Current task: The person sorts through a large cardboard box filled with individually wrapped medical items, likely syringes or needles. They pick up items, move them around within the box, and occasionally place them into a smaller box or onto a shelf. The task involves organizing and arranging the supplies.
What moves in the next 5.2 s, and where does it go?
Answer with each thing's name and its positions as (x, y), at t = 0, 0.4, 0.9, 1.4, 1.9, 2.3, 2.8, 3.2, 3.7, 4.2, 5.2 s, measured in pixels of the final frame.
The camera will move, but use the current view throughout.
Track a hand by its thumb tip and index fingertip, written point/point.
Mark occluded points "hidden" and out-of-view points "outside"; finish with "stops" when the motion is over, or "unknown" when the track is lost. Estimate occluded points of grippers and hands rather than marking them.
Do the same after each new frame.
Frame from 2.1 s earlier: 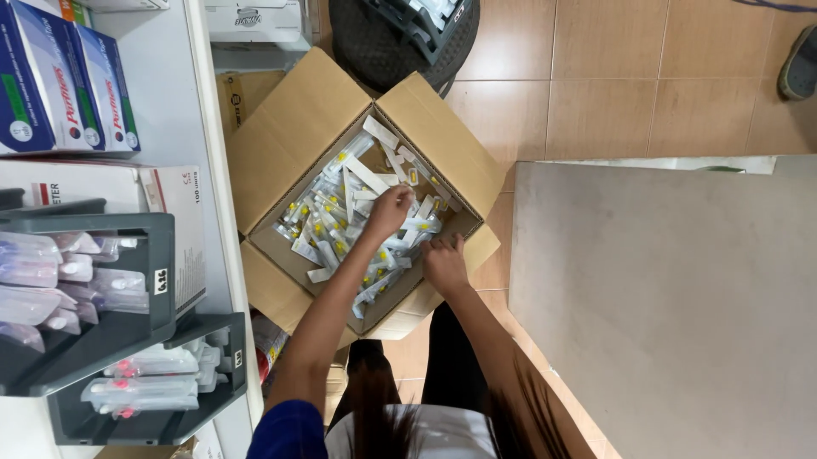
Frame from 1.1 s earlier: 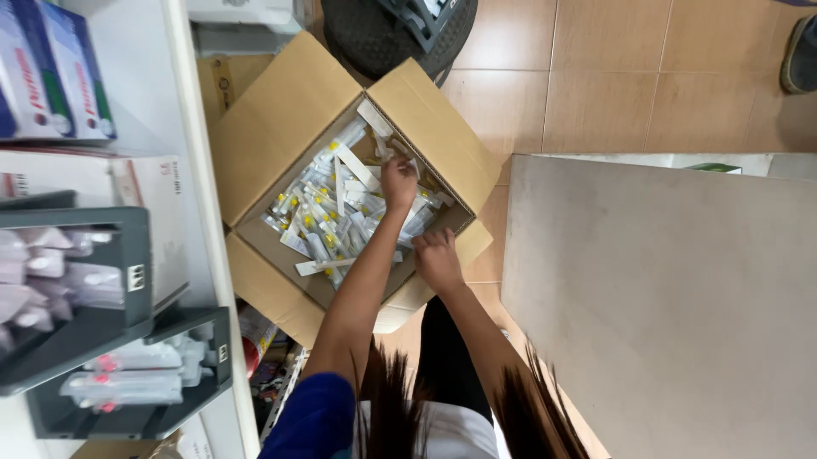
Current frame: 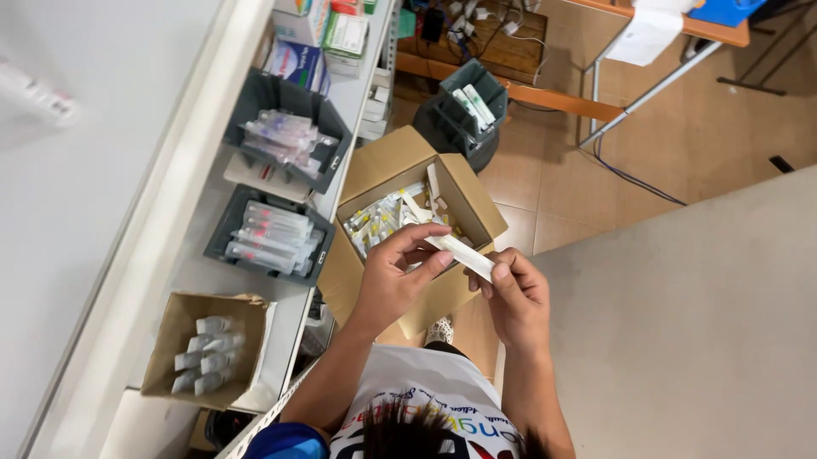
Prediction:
white wrapped needle packet: (461, 255) (432, 305) (385, 365) (346, 380) (333, 366) (355, 332) (367, 212) (386, 96) (372, 96) (412, 123) hidden
green and white needle box: (345, 36) (345, 36) (345, 36) (345, 36) (345, 36) (345, 36) (345, 36) (345, 36) outside outside (434, 278)
left hand: (446, 256)/(446, 231) (415, 309)/(408, 285) (373, 373)/(364, 359) (338, 386)/(325, 372) (320, 386)/(308, 365) (339, 345)/(332, 325) (356, 228)/(344, 202) (351, 52)/(339, 34) (368, 47)/outside (380, 72)/(371, 1) (435, 315)/(424, 268)
right hand: (499, 266)/(490, 280) (479, 309)/(465, 324) (425, 363)/(426, 373) (363, 385)/(364, 376) (358, 368)/(352, 352) (375, 332)/(373, 320) (387, 221)/(385, 212) (402, 117)/(402, 107) (378, 115)/(379, 105) (424, 138)/(428, 128) (467, 280)/(451, 262)

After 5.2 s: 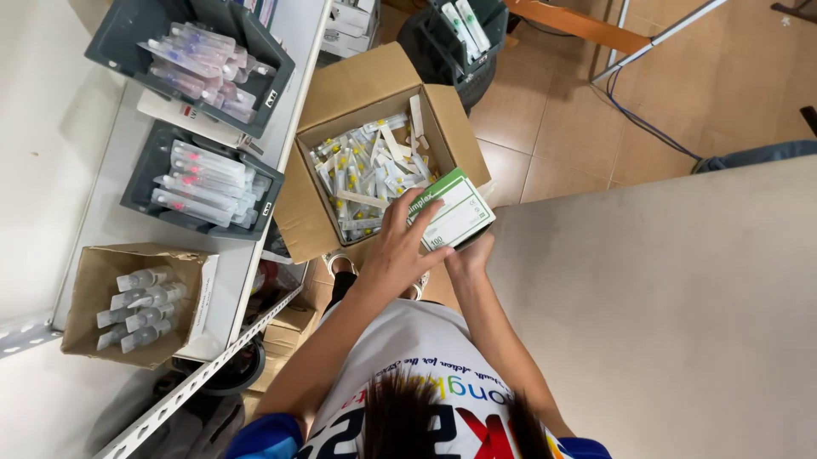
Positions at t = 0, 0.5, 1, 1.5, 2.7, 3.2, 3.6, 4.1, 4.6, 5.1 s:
green and white needle box: (451, 213) (455, 214) (470, 221) (497, 246) (465, 270) (461, 293) (454, 330) (474, 345) (521, 339) (534, 331)
left hand: (447, 253)/(437, 202) (443, 248)/(436, 200) (467, 268)/(463, 212) (500, 289)/(497, 235) (431, 203)/(432, 226) (438, 215)/(422, 243) (439, 238)/(422, 264) (465, 252)/(447, 275) (522, 249)/(515, 262) (533, 241)/(529, 255)
right hand: (478, 216)/(462, 197) (481, 211)/(464, 194) (495, 216)/(472, 197) (515, 242)/(496, 222) (472, 307)/(477, 304) (468, 336)/(507, 317) (451, 385)/(514, 349) (475, 404)/(534, 373) (519, 390)/(581, 364) (533, 381)/(596, 357)

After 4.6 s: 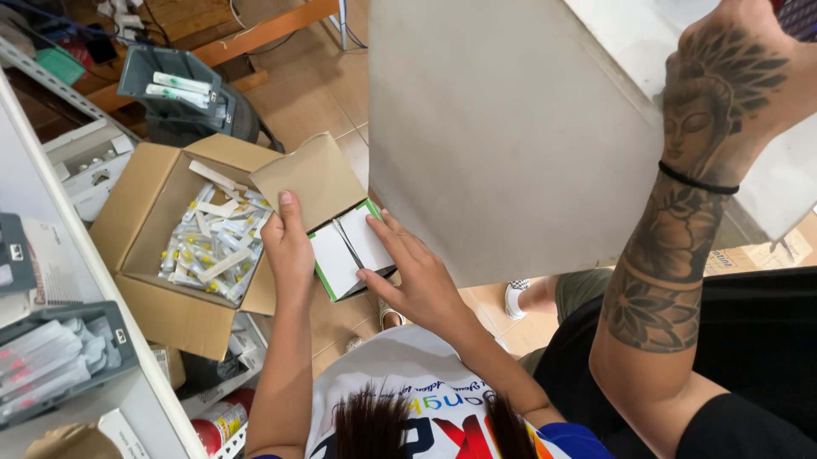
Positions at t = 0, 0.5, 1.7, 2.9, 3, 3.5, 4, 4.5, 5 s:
green and white needle box: (346, 245) (352, 231) (319, 246) (348, 269) (348, 268) (351, 279) (375, 264) (408, 268) (352, 267)
left hand: (285, 194)/(312, 207) (291, 183)/(315, 194) (255, 198)/(279, 224) (286, 228)/(304, 215) (293, 239)/(309, 221) (333, 269)/(330, 233) (342, 228)/(316, 185) unknown
right hand: (360, 274)/(372, 216) (366, 259)/(380, 202) (333, 271)/(342, 212) (391, 265)/(393, 248) (392, 266)/(394, 249) (393, 276)/(398, 258) (415, 263)/(418, 249) (446, 249)/(449, 239) (402, 258)/(406, 245)

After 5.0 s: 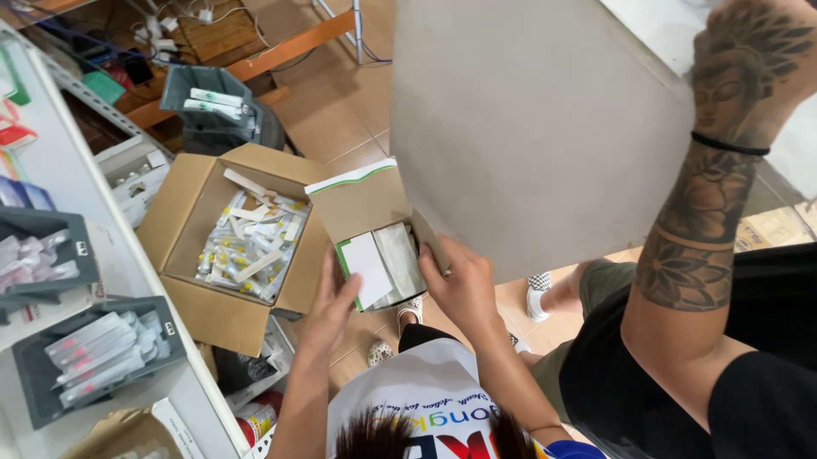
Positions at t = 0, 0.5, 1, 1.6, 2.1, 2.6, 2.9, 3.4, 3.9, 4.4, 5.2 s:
green and white needle box: (379, 259) (373, 263) (325, 272) (298, 272) (328, 245) (304, 238) (304, 238) (272, 226) (235, 196) (153, 202) (168, 221)
pile of yellow-capped wrapped catheters: (251, 240) (251, 240) (251, 240) (251, 240) (251, 240) (251, 240) (251, 240) (251, 240) (251, 240) (251, 240) (283, 217)
left hand: (353, 274)/(334, 237) (352, 280)/(331, 241) (298, 294)/(262, 270) (261, 287)/(245, 267) (295, 251)/(287, 250) (254, 251)/(280, 244) (243, 255)/(279, 245) (226, 234)/(233, 237) (213, 189)/(187, 215) (278, 246)/(264, 251) (301, 243)/(276, 245)
right hand: (428, 249)/(431, 237) (410, 250)/(413, 233) (339, 260)/(336, 235) (280, 262)/(272, 222) (298, 191)/(295, 196) (260, 214)/(249, 211) (261, 217)/(252, 211) (227, 203)/(228, 202) (228, 183)/(238, 170) (149, 177)/(159, 163) (323, 208)/(314, 187)

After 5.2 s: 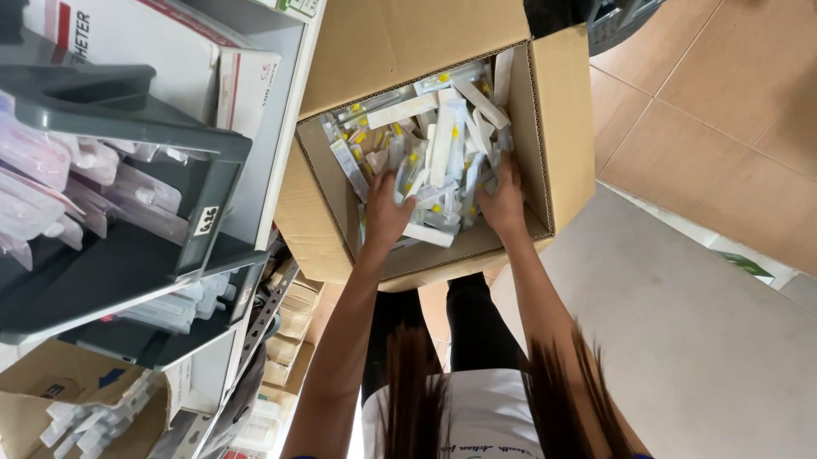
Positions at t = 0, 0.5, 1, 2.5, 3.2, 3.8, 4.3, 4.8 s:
pile of yellow-capped wrapped catheters: (431, 153) (426, 144) (426, 152) (413, 154) (406, 149) (397, 166) (392, 160) (391, 160)
left hand: (411, 200)/(387, 165) (424, 194)/(416, 161) (387, 170)/(388, 156) (391, 179)/(389, 165) (380, 194)/(385, 174) (373, 188)/(375, 178) (377, 194)/(378, 186) (390, 230)/(388, 231)
right hand: (479, 189)/(505, 152) (441, 179)/(475, 136) (474, 181)/(498, 138) (472, 175)/(491, 134) (407, 197)/(405, 182) (412, 183)/(398, 167) (404, 183)/(395, 176) (429, 193)/(425, 191)

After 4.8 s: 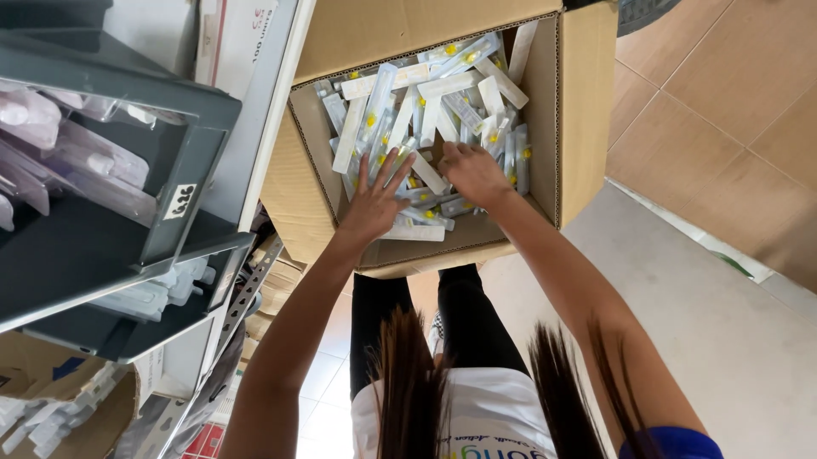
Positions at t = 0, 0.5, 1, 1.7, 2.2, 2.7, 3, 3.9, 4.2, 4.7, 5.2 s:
small clear needle packet: hidden hidden hidden hidden hidden hidden hidden (501, 285) outside outside hidden
pile of yellow-capped wrapped catheters: (428, 130) (425, 135) (423, 126) (437, 134) (432, 139) (429, 149) (435, 147) (458, 203) stops
left hand: (408, 207)/(405, 207) (404, 207)/(404, 188) (431, 192)/(440, 180) (420, 182)/(419, 174) (409, 181)/(409, 174) (385, 192)/(377, 166) (385, 195)/(379, 170) (426, 273)/(433, 249) outside outside unknown
right hand: (455, 172)/(450, 170) (482, 169)/(487, 168) (497, 171)/(503, 166) (510, 175)/(529, 157) (496, 156)/(528, 130) (420, 180)/(440, 139) (408, 191)/(421, 153) (495, 297)/(508, 277) outside outside unknown

